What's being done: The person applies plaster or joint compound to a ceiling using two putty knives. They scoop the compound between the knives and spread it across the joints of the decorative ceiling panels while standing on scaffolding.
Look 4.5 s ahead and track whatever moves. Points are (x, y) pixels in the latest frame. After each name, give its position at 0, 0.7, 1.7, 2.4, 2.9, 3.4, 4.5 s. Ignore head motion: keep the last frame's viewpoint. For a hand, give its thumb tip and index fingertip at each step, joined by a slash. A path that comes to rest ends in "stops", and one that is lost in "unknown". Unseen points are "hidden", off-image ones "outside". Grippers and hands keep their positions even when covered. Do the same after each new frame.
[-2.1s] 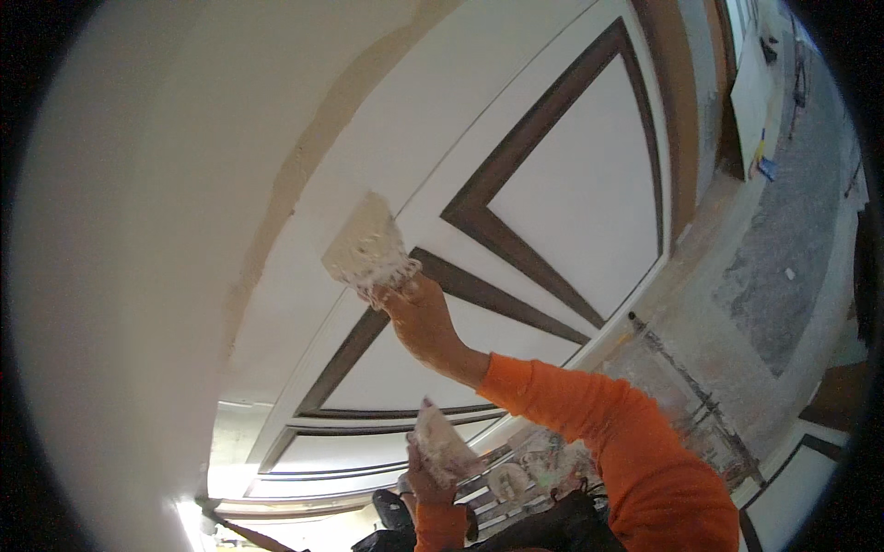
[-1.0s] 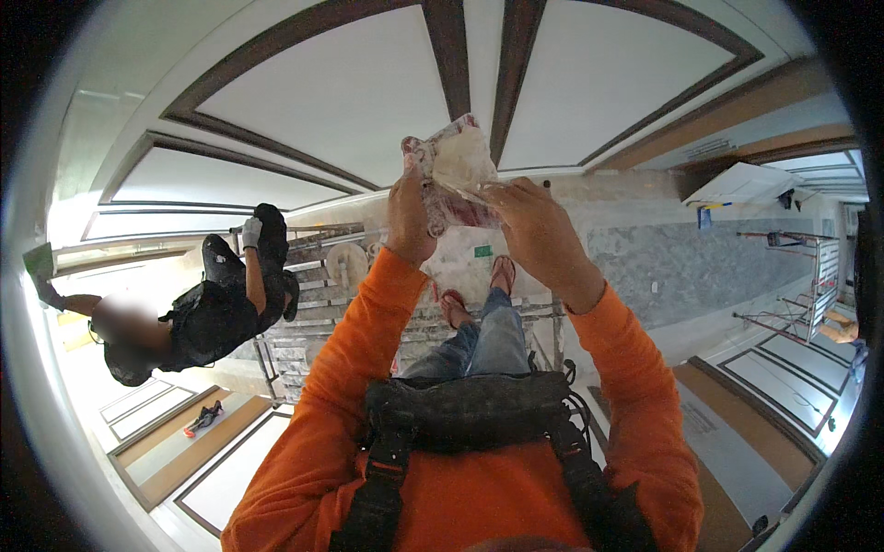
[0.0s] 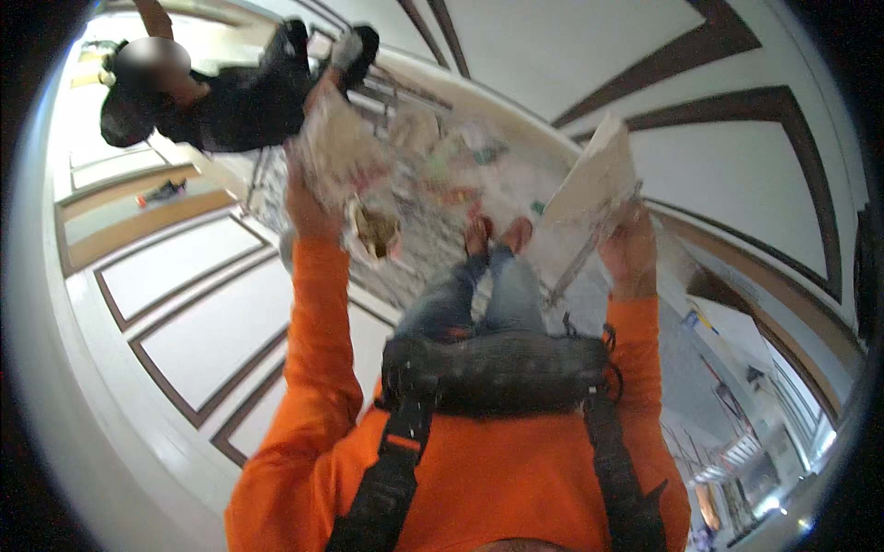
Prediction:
narrower plaster-coated putty knife: (597, 186) outside hidden hidden hidden hidden hidden
wide red-marked putty knife: (340, 152) (336, 155) (329, 126) (325, 135) (330, 139) (317, 139) (321, 138)
left hand: (296, 161)/(320, 141) (294, 154)/(320, 133) (289, 117)/(314, 100) (286, 133)/(307, 114) (291, 141)/(309, 124) stops
right hand: (621, 202)/(611, 178) outside unknown

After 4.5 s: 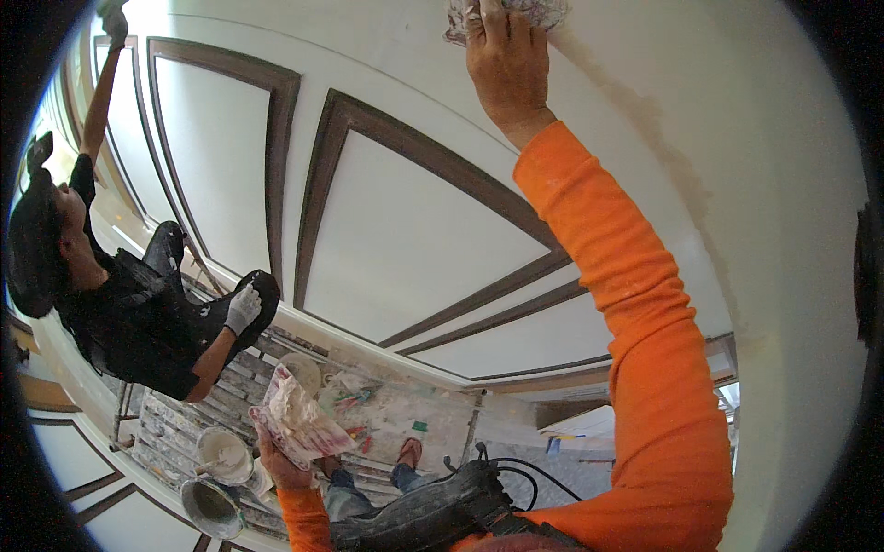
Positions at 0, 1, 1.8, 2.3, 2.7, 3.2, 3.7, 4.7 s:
narrower plaster-coated putty knife: (504, 12) (425, 43) (492, 64) (532, 48) (543, 80) (472, 74) (547, 50) (437, 19)
wide red-marked putty knife: (298, 418) (295, 427) (308, 423) (308, 426) (309, 430) (316, 425) (299, 424) (304, 429)
right hand: (476, 29)/outside (461, 44)/(437, 49) (508, 74)/(497, 68) (548, 48)/(527, 35) (559, 100)/(549, 87) (508, 109)/(511, 96) (529, 88)/(542, 57) (469, 21)/(454, 6)

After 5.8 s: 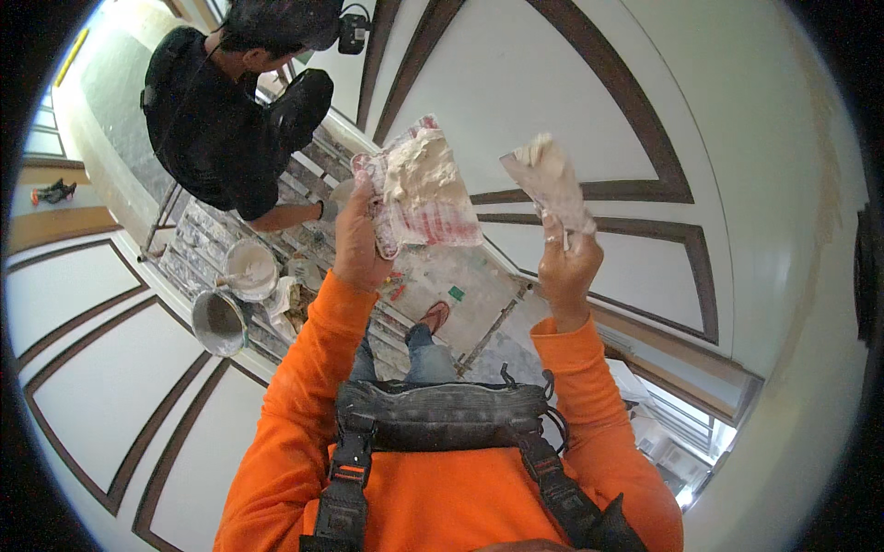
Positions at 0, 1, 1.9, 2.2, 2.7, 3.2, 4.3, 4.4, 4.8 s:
narrower plaster-coated putty knife: (550, 182) (451, 227) outside hidden hidden hidden hidden hidden hidden
wide red-marked putty knife: (420, 189) (399, 192) (282, 260) (239, 290) (210, 310) (200, 319) (218, 317) (214, 323) (210, 329)
left hand: (367, 175)/(397, 160) (364, 176)/(391, 171) (239, 250)/(265, 224) (194, 291)/(211, 256) (168, 317)/(184, 285) (163, 328)/(175, 296) (174, 319)/(193, 283) (169, 327)/(184, 294) (171, 331)/(185, 298)
right hand: (546, 220)/(550, 198) (492, 248)/(476, 231) outside unknown

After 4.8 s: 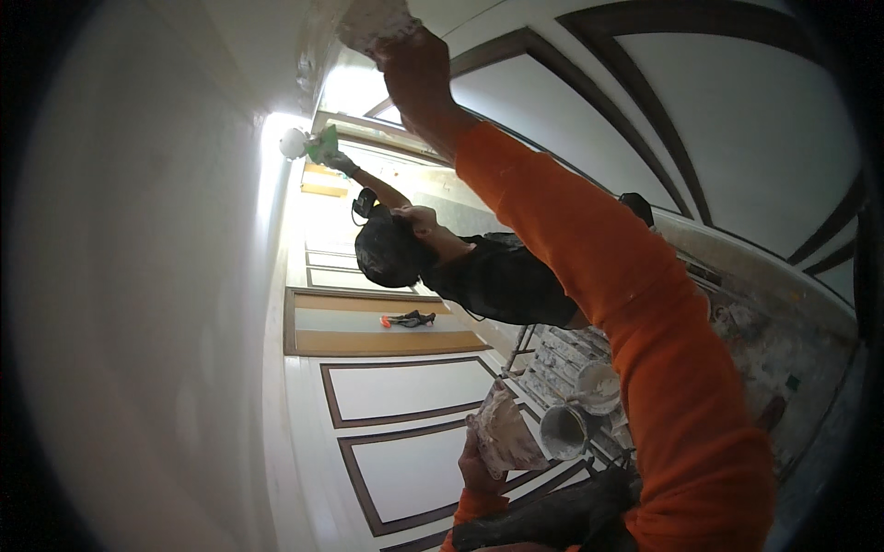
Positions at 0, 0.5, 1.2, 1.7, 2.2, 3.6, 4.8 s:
narrower plaster-coated putty knife: (376, 19) (355, 60) outside (621, 69) (696, 322) hidden outside
wide red-marked putty knife: (504, 433) (505, 437) (528, 418) (539, 355) (662, 291) (522, 354) (512, 387)
left hand: (470, 428)/(490, 409) (470, 434)/(490, 418) (489, 412)/(515, 393) (497, 356)/(526, 328) (616, 292)/(647, 268) (487, 357)/(503, 331) (479, 389)/(494, 361)
right hand: (385, 42)/(374, 27) (359, 59)/(356, 47) outside (656, 141)/(635, 115) (716, 353)/(714, 322) unknown

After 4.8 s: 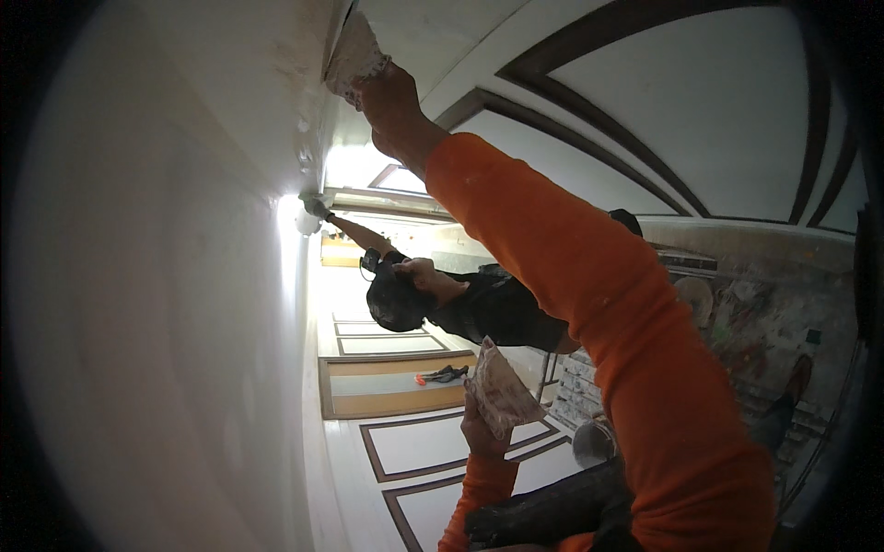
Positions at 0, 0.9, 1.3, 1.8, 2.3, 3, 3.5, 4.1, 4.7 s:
narrower plaster-coated putty knife: (356, 59) outside outside outside hidden outside hidden outside outside
wide red-marked putty knife: (503, 392) (521, 374) (525, 373) (533, 376) (552, 377) (521, 364) (525, 365) (534, 366) (547, 364)
left hand: (474, 395)/(486, 374) (488, 376)/(502, 353) (494, 375)/(509, 350) (516, 382)/(516, 352) (559, 384)/(532, 344) (495, 373)/(504, 344) (493, 371)/(509, 343) (488, 366)/(514, 343) (498, 359)/(526, 336)
right hand: (357, 82)/(352, 68) outside (381, 16)/outside outside unknown

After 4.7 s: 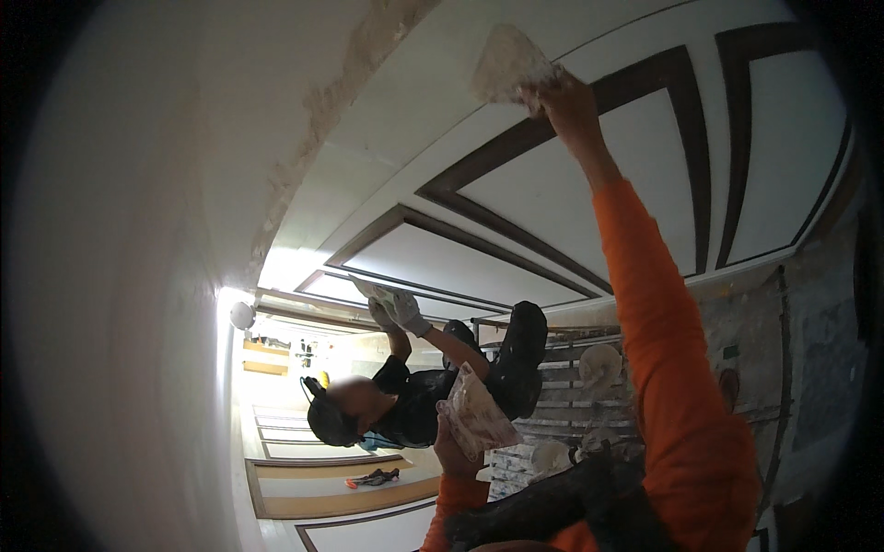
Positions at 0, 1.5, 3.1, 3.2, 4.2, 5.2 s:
narrower plaster-coated putty knife: (514, 69) (517, 15) (584, 178) (607, 181) hidden (668, 221)
wide red-marked putty knife: (477, 415) (491, 437) (533, 390) (541, 379) (571, 360) (580, 342)
left hand: (437, 417)/(456, 397) (483, 443)/(471, 417) (510, 384)/(517, 359) (510, 375)/(522, 351) (528, 355)/(555, 335) (530, 335)/(563, 312)
right hand: (526, 85)/(532, 80) (517, 52)/(534, 35) (597, 220)/(595, 195) (620, 219)/(619, 197) outside (690, 234)/(684, 229)

